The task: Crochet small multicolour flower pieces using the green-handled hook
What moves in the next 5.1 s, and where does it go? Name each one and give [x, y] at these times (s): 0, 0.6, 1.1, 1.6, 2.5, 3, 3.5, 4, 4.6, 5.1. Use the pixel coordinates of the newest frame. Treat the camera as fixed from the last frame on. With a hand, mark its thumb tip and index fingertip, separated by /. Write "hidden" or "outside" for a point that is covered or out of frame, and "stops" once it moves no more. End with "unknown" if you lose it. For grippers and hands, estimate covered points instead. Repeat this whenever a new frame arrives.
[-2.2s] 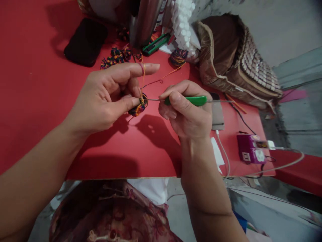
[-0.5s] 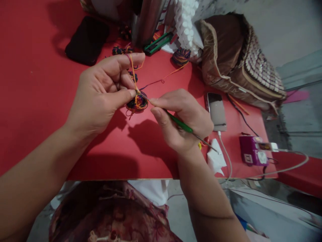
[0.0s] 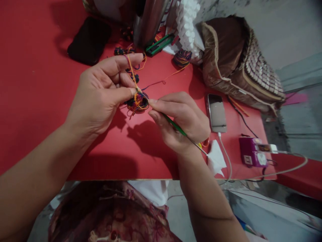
green-handled crochet hook: [174, 124] [172, 124] [184, 105] [182, 98] [177, 99] [172, 100] [167, 101] [175, 102] [174, 103] [176, 105]
multicolour crochet flower piece: [136, 98] [135, 97] [140, 98] [146, 99] [147, 96] [145, 98] [141, 98] [144, 99] [142, 96] [145, 95]
left hand: [144, 92]/[148, 60] [147, 91]/[149, 56] [150, 92]/[161, 50] [155, 93]/[161, 51] [153, 100]/[161, 67] [152, 100]/[156, 67] [154, 98]/[150, 69] [149, 95]/[146, 70] [150, 94]/[143, 63] [154, 90]/[147, 62]
right hand: [148, 113]/[143, 106] [146, 113]/[142, 105] [164, 93]/[162, 93] [182, 72]/[164, 93] [179, 74]/[160, 93] [176, 66]/[156, 91] [164, 77]/[153, 94] [178, 71]/[159, 87] [165, 85]/[155, 90] [168, 83]/[159, 88]

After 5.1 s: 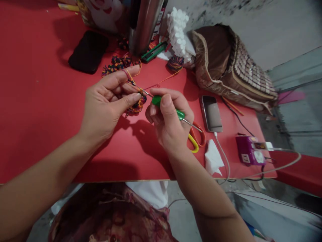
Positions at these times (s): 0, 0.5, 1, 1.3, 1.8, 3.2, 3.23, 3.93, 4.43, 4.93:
green-handled crochet hook: [168, 108] [157, 117] [161, 114] [158, 119] [164, 116] [167, 119] [167, 119] [167, 109] [166, 103] [163, 105]
multicolour crochet flower piece: [140, 99] [139, 103] [142, 103] [141, 106] [136, 104] [115, 102] [115, 102] [116, 104] [134, 100] [138, 104]
left hand: [147, 95]/[140, 70] [148, 98]/[143, 77] [153, 100]/[144, 73] [149, 105]/[145, 73] [143, 101]/[143, 69] [121, 97]/[138, 70] [120, 97]/[138, 70] [124, 99]/[140, 80] [147, 101]/[144, 76] [146, 102]/[141, 94]
right hand: [159, 88]/[151, 92] [149, 111]/[141, 95] [147, 109]/[142, 94] [142, 117]/[139, 95] [153, 114]/[144, 96] [149, 123]/[142, 100] [149, 122]/[142, 100] unknown

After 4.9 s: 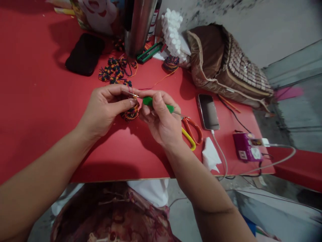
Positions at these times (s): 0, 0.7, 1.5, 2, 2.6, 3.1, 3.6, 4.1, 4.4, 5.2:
green-handled crochet hook: [157, 105] [161, 101] [163, 103] [157, 104] [143, 118] stops
multicolour crochet flower piece: [134, 104] [137, 103] [130, 94] [127, 91] [128, 99] [143, 95] [138, 97] [136, 100] stops
left hand: [141, 102]/[137, 94] [145, 107]/[139, 104] [134, 96]/[134, 86] [133, 94]/[130, 82] [138, 98]/[134, 87] [117, 89]/[119, 85] [144, 90]/[132, 97] [145, 109]/[132, 102] [143, 105]/[133, 100] [145, 113]/[134, 105]
right hand: [152, 83]/[141, 93] [157, 79]/[145, 90] [155, 82]/[146, 94] [146, 97]/[140, 92] [133, 87]/[135, 94] [139, 97]/[146, 97] [139, 99]/[141, 97] [134, 103]/[139, 100] [138, 98]/[144, 103] [140, 90]/[144, 95]

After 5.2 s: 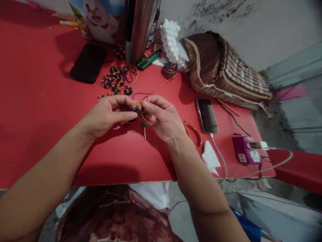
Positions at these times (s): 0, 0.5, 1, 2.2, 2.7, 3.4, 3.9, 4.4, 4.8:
multicolour crochet flower piece: [138, 109] [137, 112] [137, 116] [135, 111] [135, 111] [138, 113] [138, 112] [135, 113] [133, 112]
left hand: [145, 120]/[135, 111] [142, 113]/[135, 107] [144, 116]/[137, 114] [141, 106]/[133, 104] [137, 106]/[132, 103] [139, 111]/[133, 107] [138, 108]/[137, 107] [137, 108]/[130, 107] [137, 107]/[130, 104]
right hand: [140, 100]/[144, 103] [139, 101]/[144, 103] [139, 101]/[144, 102] [133, 110]/[138, 104] [134, 110]/[140, 106] [137, 106]/[143, 105] [138, 103]/[143, 103] [133, 106]/[141, 105] [131, 107]/[139, 106]

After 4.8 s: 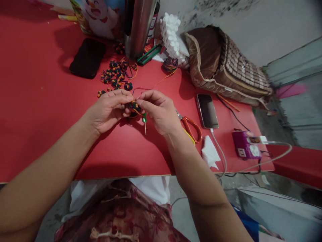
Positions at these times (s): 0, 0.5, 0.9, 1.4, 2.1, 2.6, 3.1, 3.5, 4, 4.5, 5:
scissors with yellow and red handles: [184, 122] [184, 122] [184, 122] [184, 122] [184, 122] [180, 120] [179, 120] [183, 118] [200, 123] [168, 145] [166, 142]
left hand: [137, 101]/[130, 98] [141, 100]/[132, 98] [139, 96]/[131, 96] [135, 95]/[130, 96] [137, 101]/[136, 96] [132, 98]/[133, 97] [133, 96]/[130, 96] [135, 96]/[128, 96] [142, 95]/[134, 99] [136, 100]/[134, 101] [142, 102]/[137, 102]
right hand: [132, 101]/[139, 100] [134, 100]/[141, 97] [133, 104]/[140, 99] [134, 104]/[139, 100] [138, 101]/[142, 95] [180, 132]/[182, 124] [188, 135]/[186, 120] [182, 131]/[186, 119] [188, 146]/[195, 121] [184, 163]/[167, 162] [180, 159]/[172, 163]

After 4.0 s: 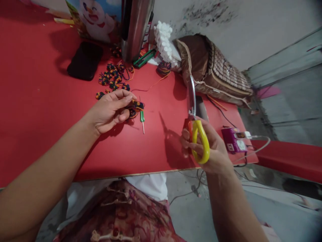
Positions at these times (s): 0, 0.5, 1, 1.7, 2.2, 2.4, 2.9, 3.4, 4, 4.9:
multicolour crochet flower piece: [136, 105] [136, 106] [138, 107] [140, 108] [140, 109] [140, 109] [142, 108] [141, 105] [144, 110] [144, 111]
scissors with yellow and red handles: [194, 121] [166, 143] [164, 140] [162, 140] [162, 139] [164, 139] [169, 119] [165, 137] stops
left hand: [141, 96]/[133, 100] [134, 101]/[133, 101] [141, 102]/[136, 103] [141, 105]/[139, 106] [140, 105]/[139, 106] [140, 105]/[138, 106] [140, 104]/[137, 104] [144, 102]/[136, 104] [148, 111]/[139, 109] [150, 99]/[135, 105]
right hand: [184, 143]/[189, 120] [182, 157]/[165, 158] [177, 154]/[170, 160] [162, 152]/[152, 140] [161, 149]/[152, 139] [163, 147]/[153, 139] [169, 124]/[170, 120] [135, 104]/[141, 105] [138, 108]/[143, 109] [138, 108]/[144, 110]

